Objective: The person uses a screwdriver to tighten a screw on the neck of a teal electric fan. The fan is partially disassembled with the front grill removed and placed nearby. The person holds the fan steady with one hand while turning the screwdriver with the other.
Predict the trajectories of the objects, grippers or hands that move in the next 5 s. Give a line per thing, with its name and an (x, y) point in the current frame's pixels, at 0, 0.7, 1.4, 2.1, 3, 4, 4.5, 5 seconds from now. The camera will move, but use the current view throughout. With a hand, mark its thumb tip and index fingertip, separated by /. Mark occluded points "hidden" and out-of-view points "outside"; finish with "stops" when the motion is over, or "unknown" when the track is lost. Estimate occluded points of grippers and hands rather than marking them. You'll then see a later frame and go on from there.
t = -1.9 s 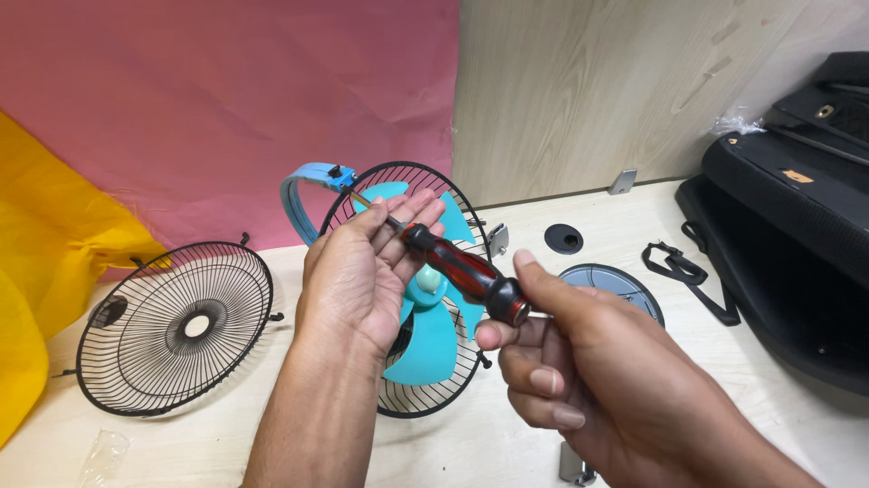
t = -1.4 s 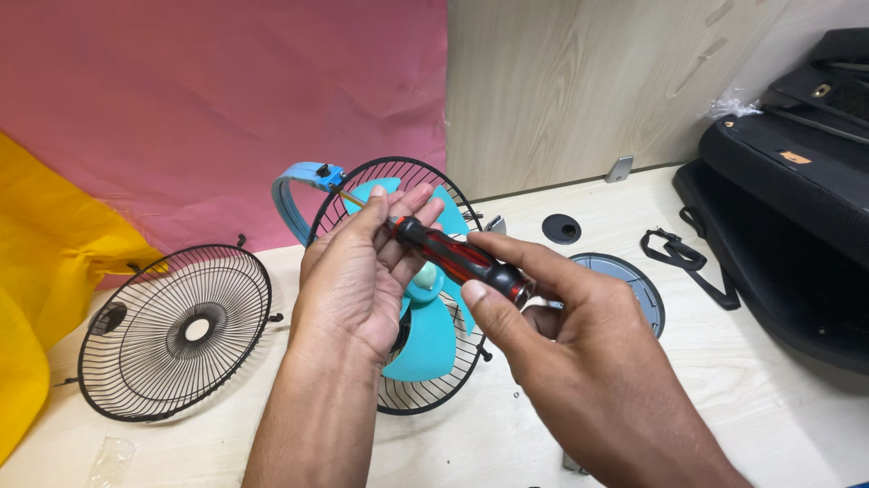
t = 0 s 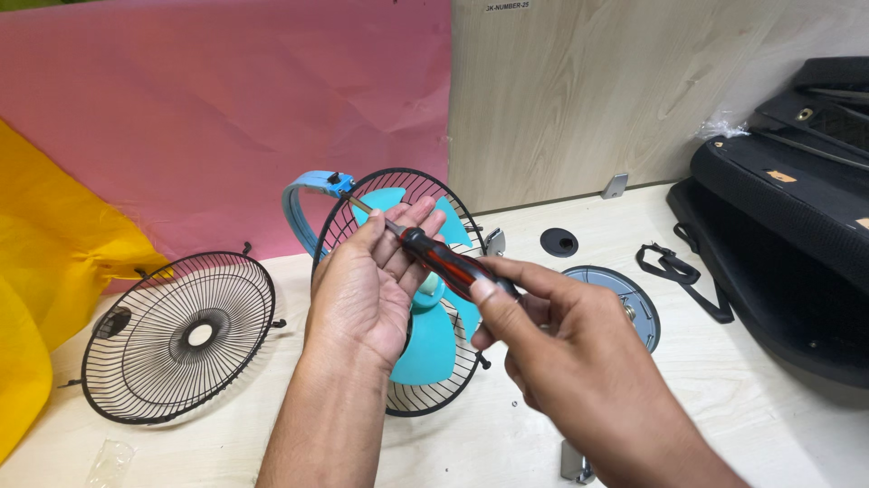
right hand: (479, 301)/(467, 281) (488, 296)/(477, 287) (481, 291)/(470, 275) (496, 283)/(475, 329) (496, 280)/(476, 286) (505, 276)/(479, 329) (492, 262)/(467, 319) (486, 289)/(489, 248)

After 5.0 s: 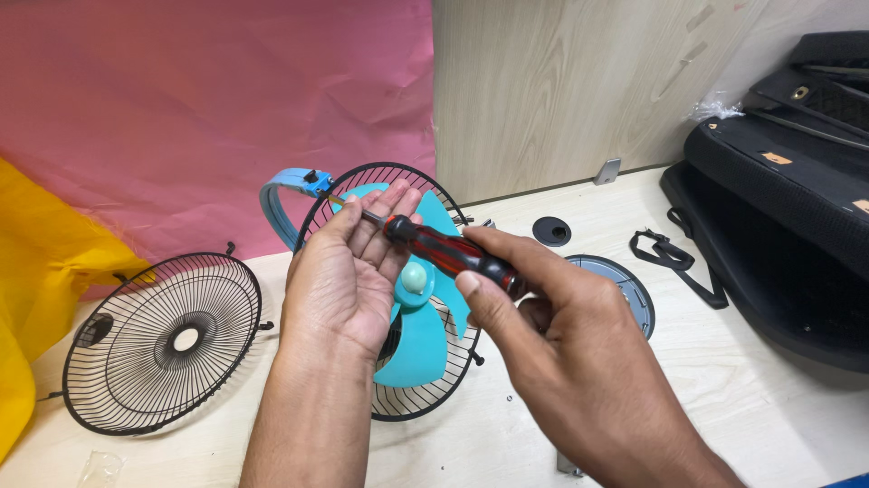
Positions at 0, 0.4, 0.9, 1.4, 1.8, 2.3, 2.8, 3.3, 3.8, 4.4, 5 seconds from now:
red and black screwdriver: (428, 244) (423, 249) (418, 258) (421, 256) (416, 267) (423, 250) (417, 260) (410, 270) (417, 249) (412, 254) (413, 263)
right hand: (476, 293)/(478, 247) (469, 294)/(475, 250) (483, 266)/(471, 309) (471, 307)/(469, 287) (454, 302)/(450, 285) (481, 311)/(479, 287) (477, 283)/(471, 287) (477, 288)/(462, 342) (477, 287)/(471, 283) (482, 293)/(456, 282) (467, 265)/(425, 338)

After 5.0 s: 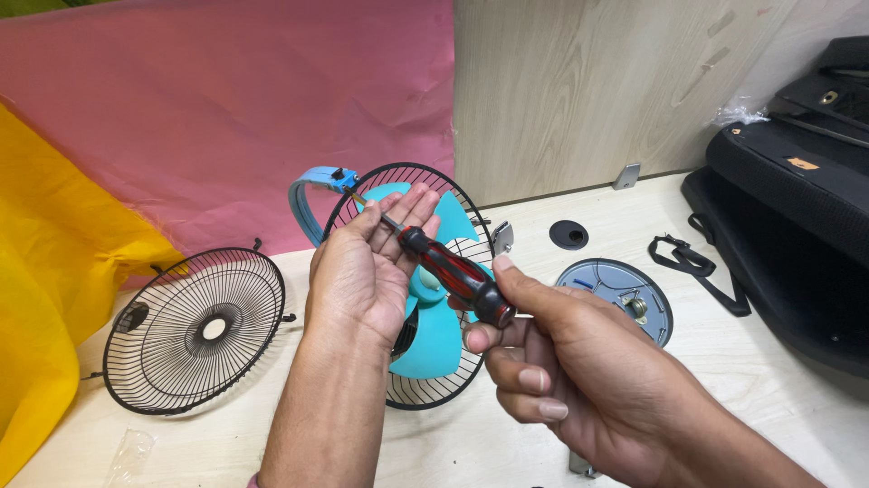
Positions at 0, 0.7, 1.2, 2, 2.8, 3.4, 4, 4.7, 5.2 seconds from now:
right hand: (484, 258)/(442, 328) (505, 266)/(487, 328) (487, 267)/(477, 306) (472, 292)/(473, 280) (481, 301)/(476, 285) (485, 257)/(440, 313) (494, 292)/(477, 311) (499, 297)/(488, 295) (503, 286)/(487, 292)

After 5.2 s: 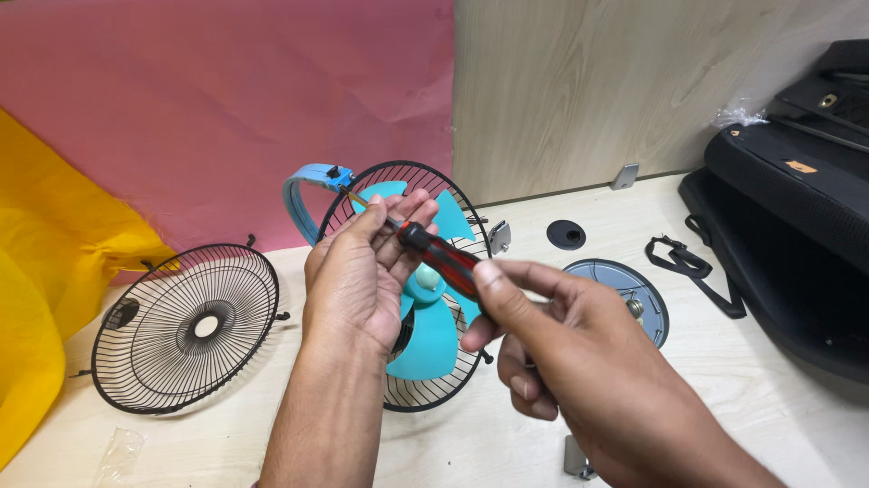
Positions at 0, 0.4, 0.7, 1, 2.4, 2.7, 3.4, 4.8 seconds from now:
red and black screwdriver: (429, 248) (432, 252) (440, 242) (442, 241) (423, 255) (435, 263) (379, 155) (369, 150)
teal electric fan: (414, 289) (414, 289) (414, 289) (414, 289) (414, 289) (414, 289) (380, 286) (379, 282)
left hand: (371, 198)/(397, 201) (375, 195)/(401, 199) (369, 195)/(397, 196) (366, 201)/(390, 199) (382, 190)/(407, 191) (385, 198)/(400, 201) (336, 211)/(309, 172) (320, 200)/(313, 171)
right hand: (503, 289)/(485, 294) (514, 287)/(493, 308) (502, 284)/(494, 279) (495, 296)/(497, 260) (492, 291)/(480, 323) (440, 280)/(442, 309) (342, 184)/(364, 205) (336, 182)/(350, 195)

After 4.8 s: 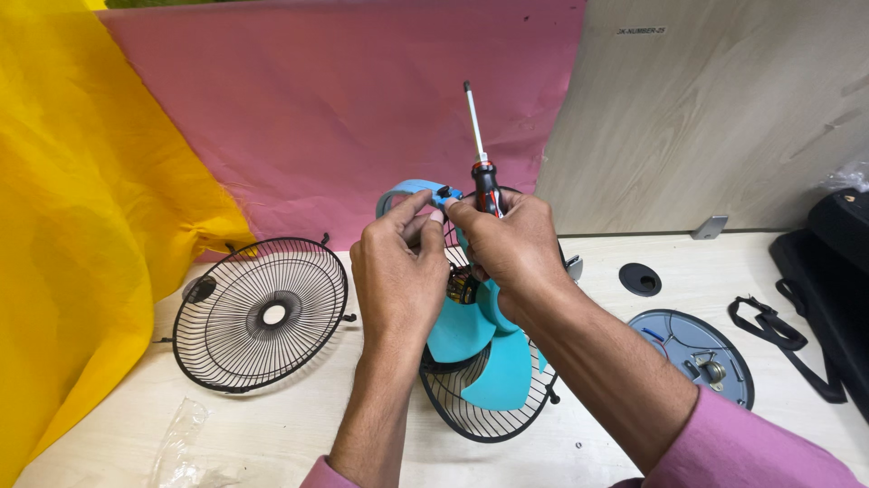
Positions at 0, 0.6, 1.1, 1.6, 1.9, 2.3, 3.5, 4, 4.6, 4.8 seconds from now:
red and black screwdriver: (485, 176) (477, 188) (484, 192) (498, 187) (486, 197) (483, 196) (499, 202) (496, 199) (501, 194) (498, 192)
teal electric fan: (471, 306) (467, 316) (468, 320) stops
left hand: (431, 219)/(425, 189) (436, 221)/(451, 187) (449, 225)/(456, 193) (451, 229)/(458, 196) stops
right hand: (447, 203)/(458, 217) (448, 206)/(456, 221) (458, 215)/(468, 230) (463, 224)/(475, 220) (461, 220)/(469, 235) (460, 214)/(469, 229) (475, 216)/(475, 234) (470, 220)/(464, 238) (466, 228)/(473, 236) (463, 227)/(471, 229)

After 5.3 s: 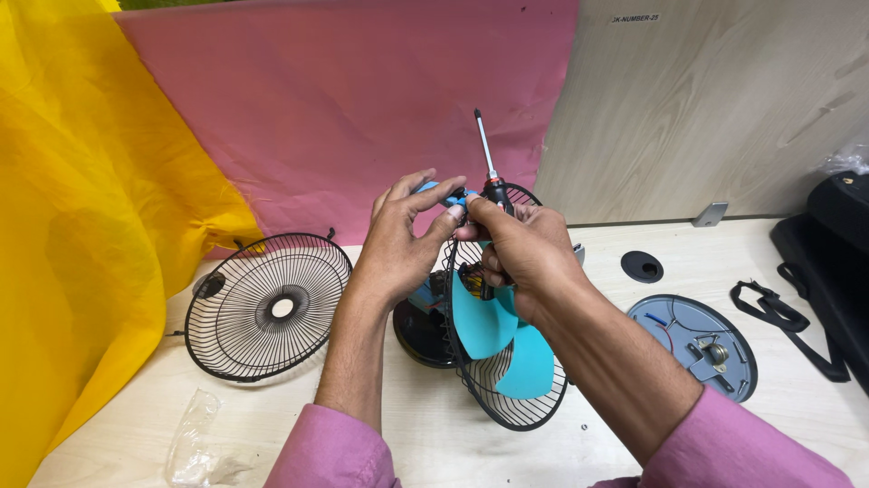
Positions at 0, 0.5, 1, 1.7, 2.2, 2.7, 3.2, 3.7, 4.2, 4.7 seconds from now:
red and black screwdriver: (494, 187) (496, 189) (510, 186) (607, 211) (640, 287) (610, 304) (613, 304) (610, 287) (560, 270) (553, 283)
teal electric fan: (478, 301) (476, 300) (479, 300) (447, 324) (447, 324) (447, 324) (447, 324) (447, 324) (572, 318) (560, 324)
small screw: hidden hidden (476, 207) (573, 223) (612, 308) (582, 328) hidden hidden hidden hidden
left hand: (461, 212)/(463, 182) (462, 213)/(463, 182) (460, 213)/(461, 184) (578, 232)/(568, 208) (610, 306)/(604, 298) (571, 325)/(575, 313) (585, 270)/(573, 262) (511, 225)/(430, 169) (482, 206)/(447, 211) (485, 223)/(444, 230)
right hand: (472, 199)/(470, 223) (475, 194)/(471, 221) (481, 218)/(483, 219) (573, 231)/(572, 235) (618, 308)/(620, 314) (599, 328)/(599, 334) (599, 328)/(597, 333) (601, 316)/(595, 307) (577, 285)/(562, 283) (573, 297)/(559, 297)

